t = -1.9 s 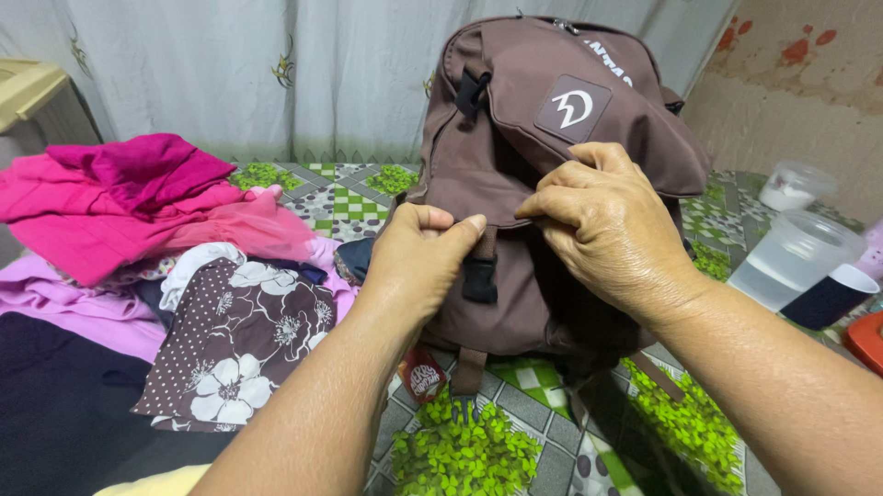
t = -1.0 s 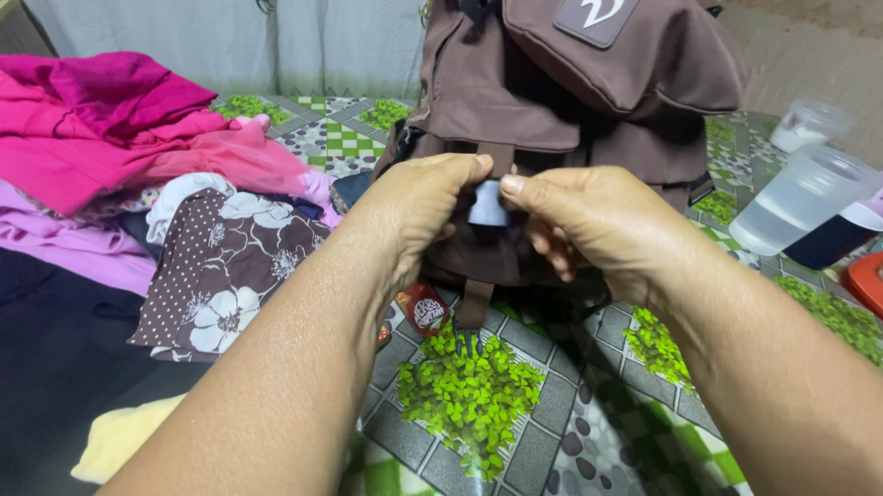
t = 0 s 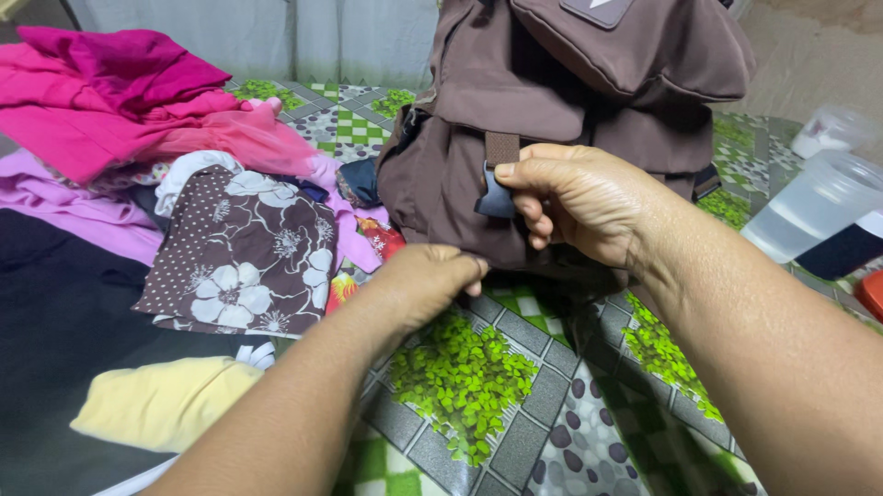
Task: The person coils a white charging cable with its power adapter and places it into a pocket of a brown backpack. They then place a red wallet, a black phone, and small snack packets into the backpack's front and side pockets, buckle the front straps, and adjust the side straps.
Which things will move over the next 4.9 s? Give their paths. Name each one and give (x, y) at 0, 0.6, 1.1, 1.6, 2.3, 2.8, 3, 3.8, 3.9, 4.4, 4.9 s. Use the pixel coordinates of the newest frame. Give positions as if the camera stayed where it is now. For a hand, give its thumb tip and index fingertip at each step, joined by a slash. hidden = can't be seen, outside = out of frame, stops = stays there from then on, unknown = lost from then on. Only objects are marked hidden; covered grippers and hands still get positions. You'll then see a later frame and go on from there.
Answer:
left hand: (485, 267)/(475, 293) (466, 222)/(489, 197) (460, 187)/(471, 192) (474, 183)/(485, 200) (460, 170)/(463, 179) (376, 139)/(430, 163) (376, 112)/(437, 148) (493, 147)/(503, 166) (490, 144)/(499, 167) (492, 159)/(497, 188) (474, 185)/(454, 193)
right hand: (505, 170)/(517, 189) (513, 140)/(522, 160) (514, 113)/(521, 128) (514, 118)/(520, 136) (500, 135)/(509, 157) (498, 146)/(506, 167) (495, 151)/(500, 172) (495, 189)/(496, 217) (507, 182)/(501, 204) (551, 149)/(542, 151) (591, 163)/(595, 150)

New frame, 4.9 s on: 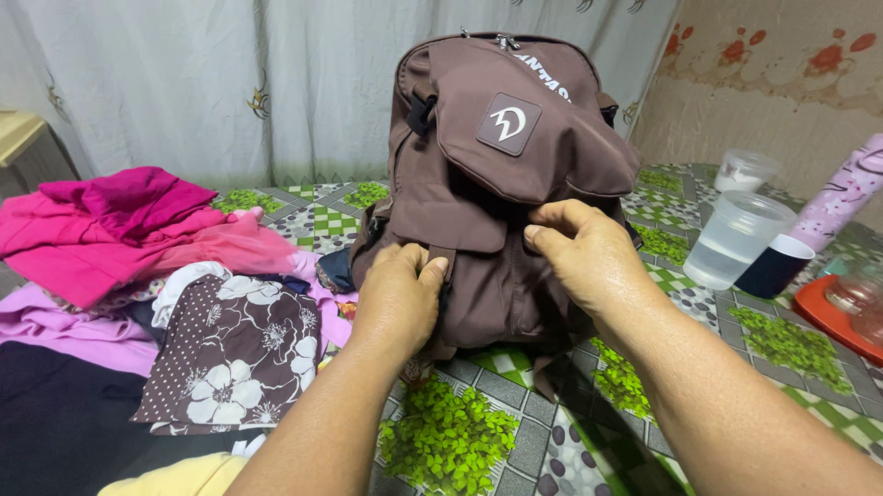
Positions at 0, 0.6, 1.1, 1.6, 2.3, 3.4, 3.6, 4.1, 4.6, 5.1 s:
brown backpack: (499, 196) (501, 197) (504, 190) (512, 187) (515, 186) (553, 194) (561, 192) (566, 188) (571, 201) (573, 197)
left hand: (441, 264)/(425, 272) (448, 269)/(433, 280) (443, 262)/(437, 271) (446, 258)/(438, 264) (435, 260)/(396, 251) (476, 239)/(421, 210) (481, 231)/(427, 206) (484, 222)/(431, 188) (577, 244)/(584, 223) (576, 232)/(574, 232)
right hand: (532, 236)/(536, 223) (535, 275)/(559, 215) (520, 275)/(549, 213) (578, 245)/(584, 240) (594, 246)/(581, 264) (583, 232)/(579, 249) (574, 231)/(580, 250) (588, 190)/(566, 213) (607, 183)/(590, 203) (607, 183)/(595, 214)

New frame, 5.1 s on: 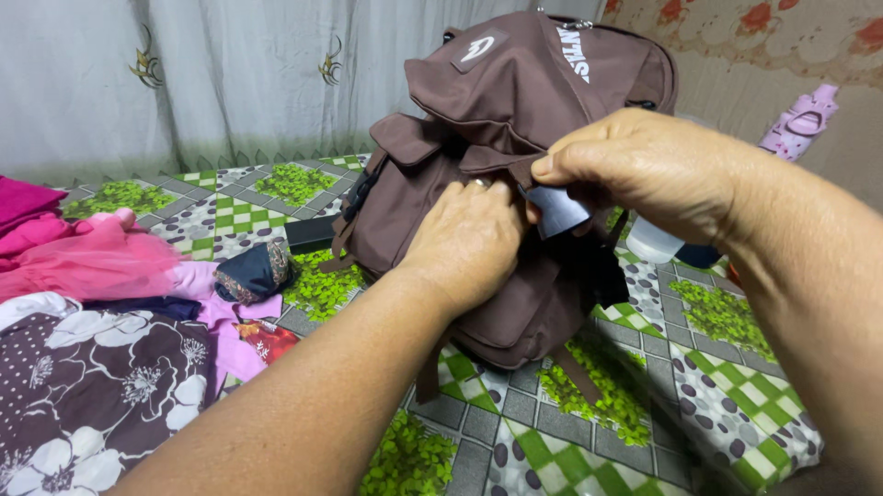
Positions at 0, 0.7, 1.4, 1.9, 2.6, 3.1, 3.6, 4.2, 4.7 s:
brown backpack: (513, 182) (511, 188) (513, 183) (504, 175) (504, 185) (514, 181) (462, 160) (466, 162) (470, 161)
black phone: (313, 233) (313, 233) (313, 233) (313, 233) (313, 233) (313, 233) (313, 233) (313, 233) (344, 214)
left hand: (521, 224)/(518, 222) (489, 249)/(496, 227) (488, 255)/(486, 239) (483, 267)/(478, 256) (475, 258)/(481, 245) (393, 219)/(409, 209) (321, 210)/(329, 205) (329, 227)/(328, 208) (347, 248)/(338, 208)
right hand: (551, 165)/(539, 203) (578, 178)/(565, 188) (587, 172)/(551, 162) (526, 154)/(586, 141) (537, 120)/(546, 125) (544, 128)/(550, 131) (478, 146)/(490, 125) (481, 171)/(492, 154) (498, 166)/(513, 149)

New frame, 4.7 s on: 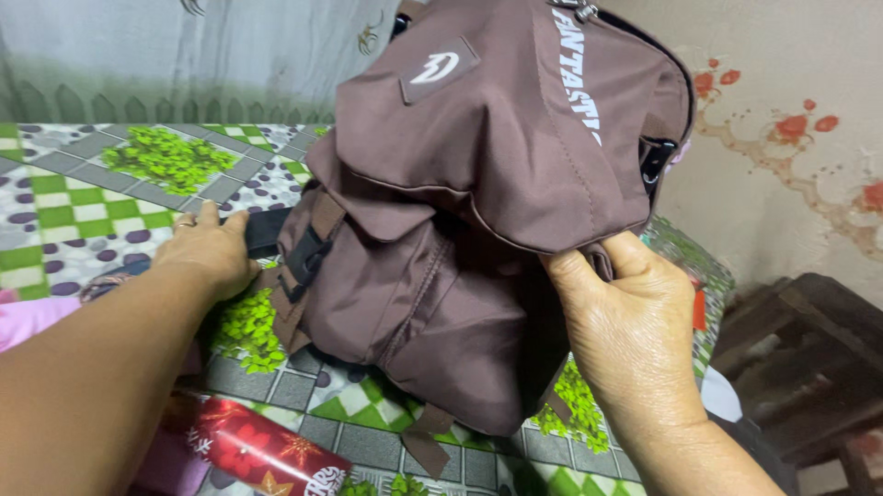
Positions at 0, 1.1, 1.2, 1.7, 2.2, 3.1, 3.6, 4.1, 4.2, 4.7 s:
brown backpack: (490, 214) (547, 255) (544, 266) (580, 288) (571, 283) (724, 326) stops
black phone: (262, 233) (195, 354) (224, 443) hidden hidden outside (760, 303) (806, 278) (772, 316) hidden
left hand: (259, 269)/(241, 214) (170, 348)/(166, 314) (182, 402)/(175, 349) outside/(245, 302) (553, 437)/(257, 163) (804, 125)/(583, 75) (523, 340)/(476, 380) (754, 312)/(553, 266) (671, 277)/(522, 266) (603, 233)/(517, 100)
right hand: (544, 236)/(550, 208) (563, 221)/(540, 187) (559, 214)/(541, 178) (557, 223)/(528, 187) (568, 219)/(578, 191) (628, 316)/(556, 286) (614, 291)/(562, 300) (573, 305)/(596, 246) (592, 342)/(620, 266) (729, 285)/(599, 260)

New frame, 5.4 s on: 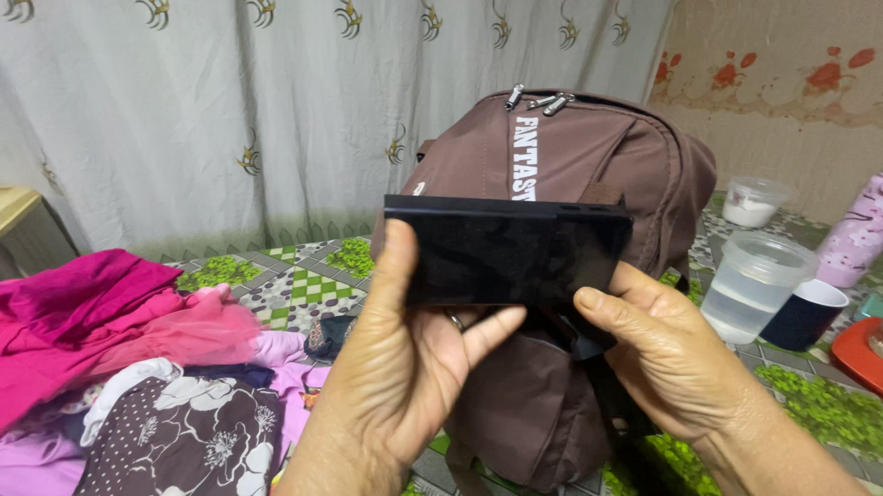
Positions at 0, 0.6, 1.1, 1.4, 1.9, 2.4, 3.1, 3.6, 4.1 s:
brown backpack: (545, 276) (545, 276) (545, 276) (533, 287) (532, 284) (524, 284) (527, 288) (530, 284) (542, 300)
black phone: (505, 256) (517, 261) (533, 257) (574, 295) (583, 263) (574, 248) (687, 232) (656, 270) (631, 290)
left hand: (394, 224)/(464, 218) (383, 239)/(446, 248) (467, 357)/(425, 260) (463, 285)/(440, 253) (483, 234)/(461, 269) (504, 317)/(507, 316) (532, 280)/(505, 307) (515, 282)/(522, 290) (511, 277)/(536, 298)
right hand: (587, 292)/(555, 266) (594, 263)/(568, 251) (605, 220)/(578, 225) (607, 218)/(588, 223) (621, 194)/(612, 199) (616, 185)/(600, 171) (742, 165)/(731, 163) (722, 235)/(713, 213) (705, 277)/(683, 231)

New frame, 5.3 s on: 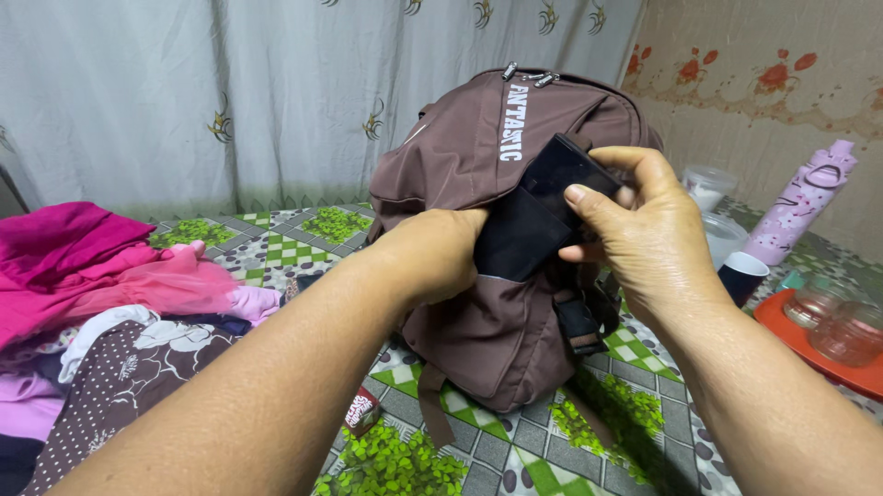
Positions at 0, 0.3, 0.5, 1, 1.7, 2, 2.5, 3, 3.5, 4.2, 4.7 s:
black phone: (542, 214) (526, 221) (519, 225) (504, 244) (479, 262) hidden hidden hidden hidden hidden hidden
left hand: (462, 258)/(482, 225) (458, 244)/(474, 219) (434, 275)/(450, 264) (448, 261)/(447, 251) (450, 272)/(447, 261) (451, 274)/(451, 264) (477, 309)/(471, 288) (483, 287)/(469, 279) (470, 293)/(463, 281) (456, 239)/(465, 249) (493, 262)/(497, 281)
right hand: (575, 194)/(591, 160) (552, 201)/(559, 175) (547, 206)/(551, 180) (533, 235)/(526, 218) (490, 280)/(489, 257) (486, 286)/(481, 254) (492, 276)/(489, 265) (515, 245)/(524, 254) (536, 203)/(544, 218) (506, 278)/(515, 293) (504, 286)/(499, 288)

